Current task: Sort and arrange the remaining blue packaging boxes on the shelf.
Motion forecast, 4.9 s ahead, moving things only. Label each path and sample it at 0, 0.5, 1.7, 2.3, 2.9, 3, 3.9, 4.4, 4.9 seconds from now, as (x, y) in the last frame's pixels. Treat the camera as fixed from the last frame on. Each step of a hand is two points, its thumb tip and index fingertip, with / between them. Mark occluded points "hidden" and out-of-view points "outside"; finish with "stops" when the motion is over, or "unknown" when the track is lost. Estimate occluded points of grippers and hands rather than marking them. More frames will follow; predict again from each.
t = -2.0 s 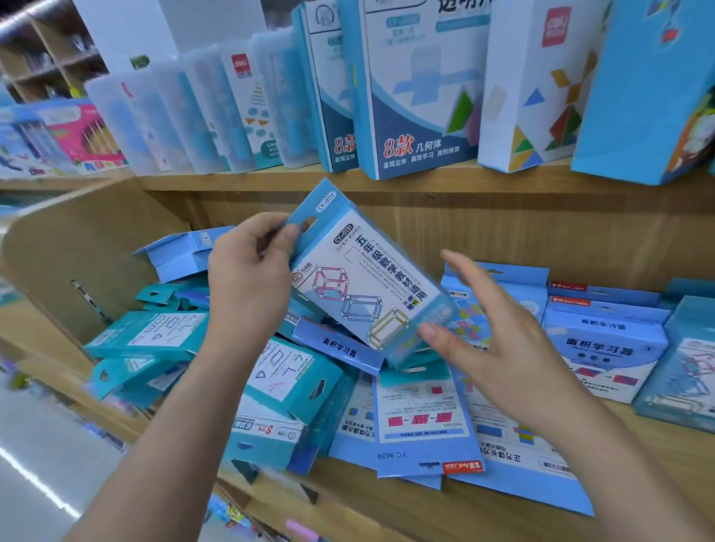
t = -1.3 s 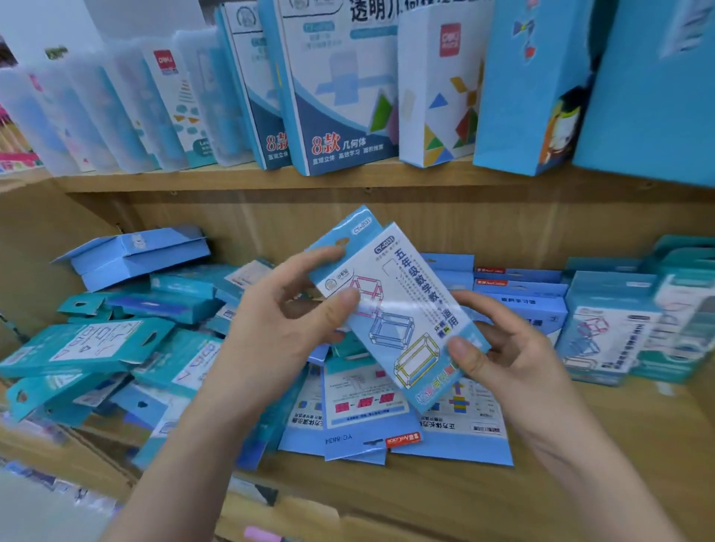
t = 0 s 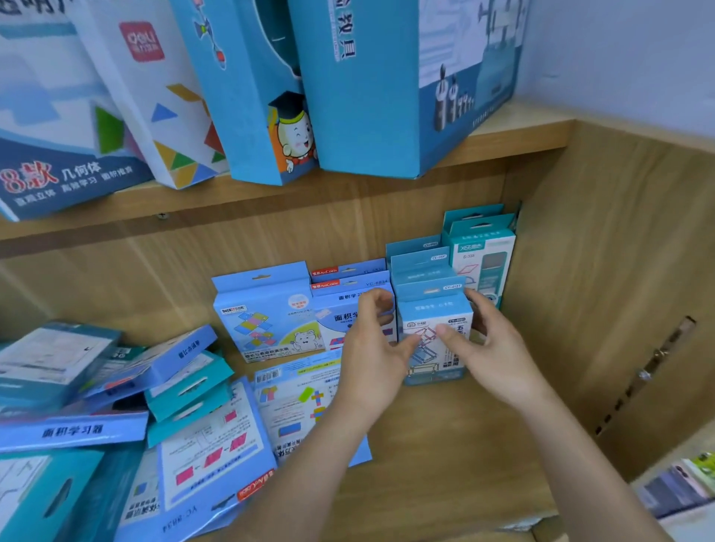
light blue box with wireframe cuboid drawings: (433, 333) (436, 324) (434, 320) (421, 315) stops
left hand: (421, 337)/(398, 300) (427, 338)/(402, 298) (408, 338)/(392, 304) (137, 449)/(173, 431) outside outside outside outside outside
right hand: (436, 324)/(449, 285) (450, 294)/(453, 277) (462, 314)/(473, 270) (250, 387)/(233, 369) outside outside outside outside outside

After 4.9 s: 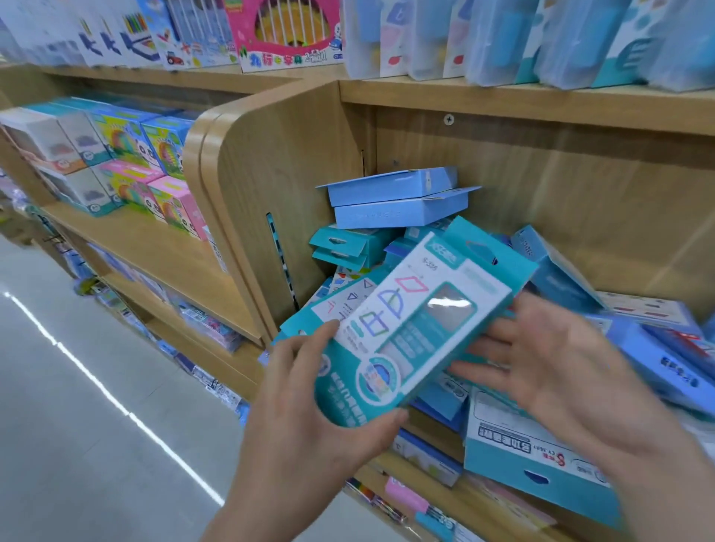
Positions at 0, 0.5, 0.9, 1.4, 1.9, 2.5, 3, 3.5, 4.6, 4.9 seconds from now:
teal magnetic geometry box with window: (411, 324) (471, 355) (468, 356) (432, 360) outside hidden outside hidden hidden outside
teal magnetic geometry box with window: (330, 311) (374, 307) (326, 289) (248, 333) (499, 406) hidden hidden hidden hidden hidden
left hand: (411, 436)/(350, 320) (374, 349)/(347, 283) (295, 301)/(289, 271) (182, 232)/(166, 215) (484, 265)/(474, 240) unknown
right hand: (533, 314)/(454, 284) (504, 296)/(502, 283) (493, 293)/(494, 282) (460, 293)/(451, 276) outside unknown

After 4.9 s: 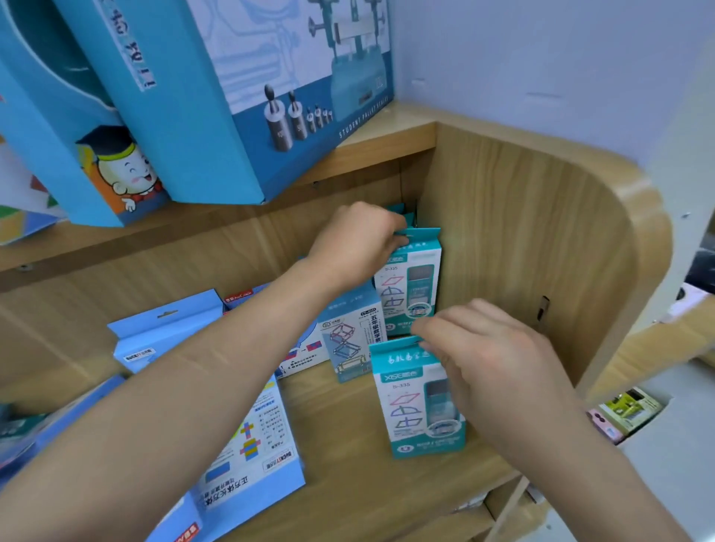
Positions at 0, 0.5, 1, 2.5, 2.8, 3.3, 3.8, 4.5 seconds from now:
teal magnetic geometry box with window: (408, 279) (398, 260) (395, 236) stops
teal magnetic geometry box with window: (418, 399) (422, 336) (405, 316) (409, 286) stops
left hand: (406, 231)/(393, 236) (392, 234)/(385, 220) (399, 263)/(387, 264) (344, 326)/(305, 285) (346, 331)/(304, 286) (263, 401)/(277, 380) outside outside
right hand: (447, 372)/(419, 341) (442, 293)/(419, 265) (422, 278)/(409, 240) (404, 326)/(404, 258) (412, 335)/(408, 276) (385, 381)/(367, 351) (184, 463)/(143, 467) outside

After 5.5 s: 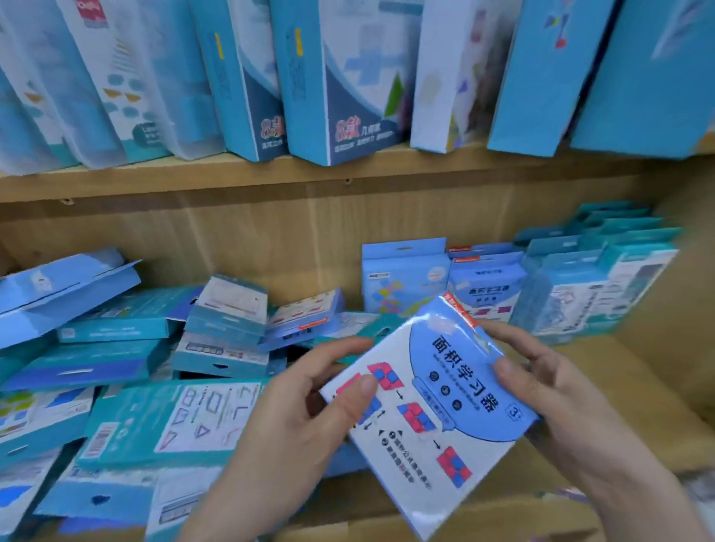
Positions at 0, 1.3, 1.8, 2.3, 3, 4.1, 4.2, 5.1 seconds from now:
blue and white area-learning box with red squares: (430, 411) (481, 308) (490, 307) (502, 305) (491, 315) stops
blue box with cartoon bear and cube nets: (56, 277) (56, 277) (56, 277) (56, 277) (56, 277) (56, 277) (56, 277) (50, 299)
left hand: (375, 383)/(382, 350) (489, 324)/(469, 308) (482, 295)/(470, 248) (496, 291)/(474, 252) (496, 286)/(478, 246) (17, 391)/(30, 383) outside outside
right hand: (506, 389)/(462, 328) (514, 320)/(510, 282) (559, 287)/(559, 248) (568, 294)/(561, 268) (598, 287)/(588, 255) (212, 353)/(183, 323) (171, 367)/(135, 332) outside

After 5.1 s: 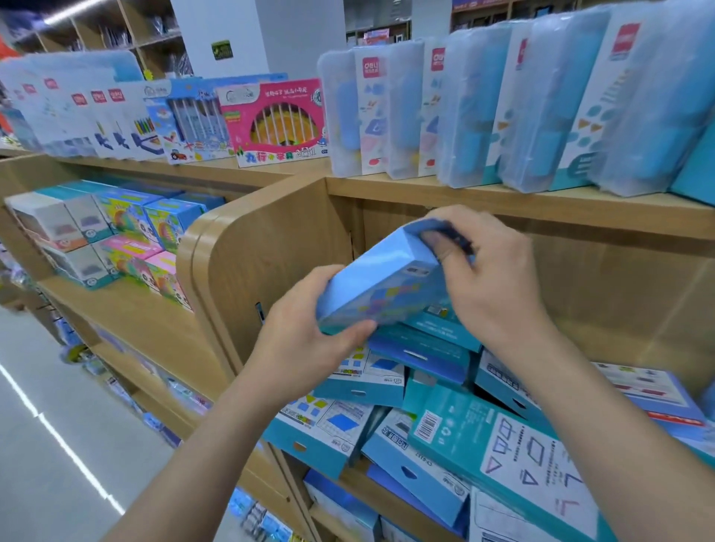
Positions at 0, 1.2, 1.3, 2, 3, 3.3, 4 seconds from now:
blue box with cartoon bear and cube nets: (385, 279) (488, 409) (580, 432) outside outside outside outside
teal magnetic geometry box with window: hidden hidden hidden hidden outside (705, 469) (705, 469)
left hand: (376, 319)/(361, 271) (428, 438)/(433, 378) (535, 474)/(524, 382) outside outside outside outside
right hand: (434, 227)/(416, 226) (589, 417)/(579, 348) outside outside outside outside outside

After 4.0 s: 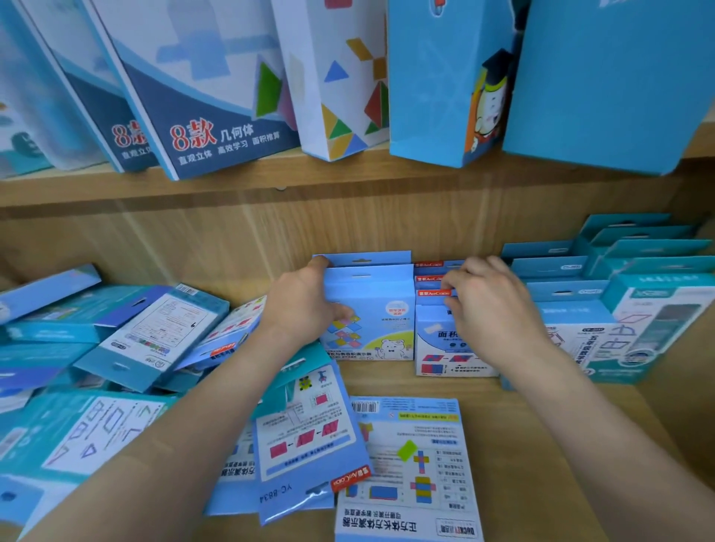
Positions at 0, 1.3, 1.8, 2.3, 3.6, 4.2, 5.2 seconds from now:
teal magnetic geometry box with window: (296, 371) (186, 343) (114, 440) (303, 470) (679, 323) (697, 335) outside
left hand: (354, 307)/(328, 258) outside/(41, 331) outside outside (612, 372)/(610, 355) (631, 331)/(650, 272) (569, 439)/(589, 417)
right hand: (460, 302)/(451, 292) (242, 453)/(258, 319) outside/(183, 400) outside (661, 386)/(674, 319) (694, 385)/(708, 306) (714, 473)/(695, 441)

